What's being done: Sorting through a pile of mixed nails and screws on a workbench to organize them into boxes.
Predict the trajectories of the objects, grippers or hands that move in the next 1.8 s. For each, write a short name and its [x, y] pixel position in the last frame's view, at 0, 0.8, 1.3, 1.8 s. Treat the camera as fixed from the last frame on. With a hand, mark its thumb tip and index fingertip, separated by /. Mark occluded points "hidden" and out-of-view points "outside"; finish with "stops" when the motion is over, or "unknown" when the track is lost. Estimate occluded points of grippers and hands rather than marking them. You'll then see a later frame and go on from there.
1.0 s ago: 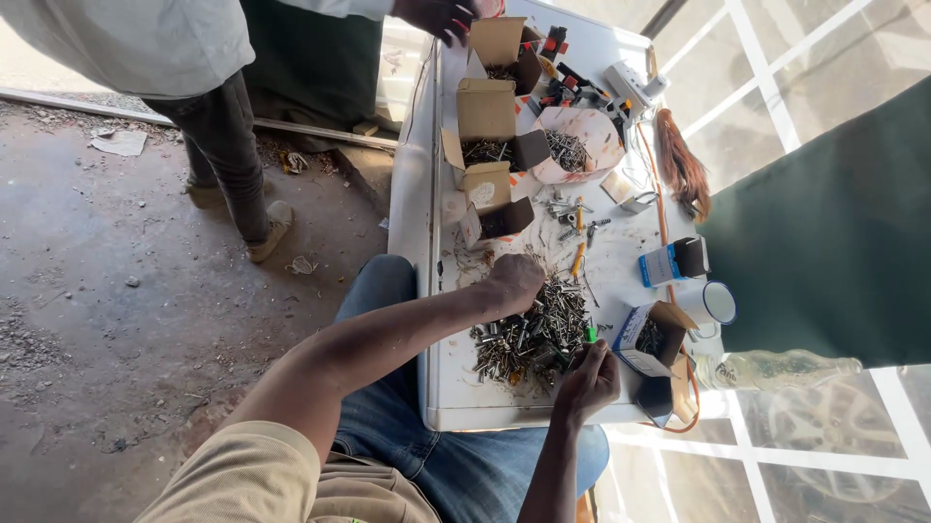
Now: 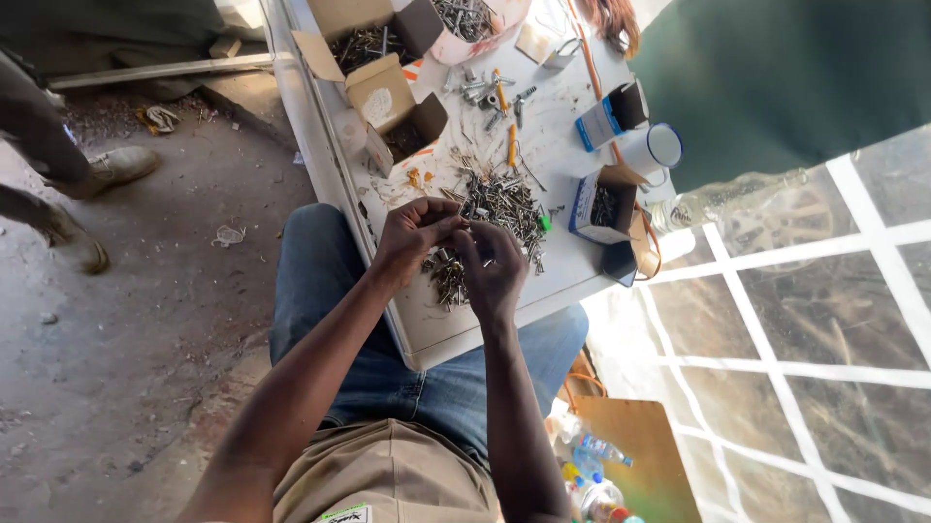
small metal nail: [464, 224] [462, 233] [436, 197] hidden
left hand: [460, 217]/[457, 209] [467, 248]/[464, 231] [455, 189]/[449, 190] [446, 152]/[435, 174]
right hand: [459, 229]/[469, 226] [463, 232]/[463, 231] [558, 263]/[543, 277] [528, 265]/[524, 297]

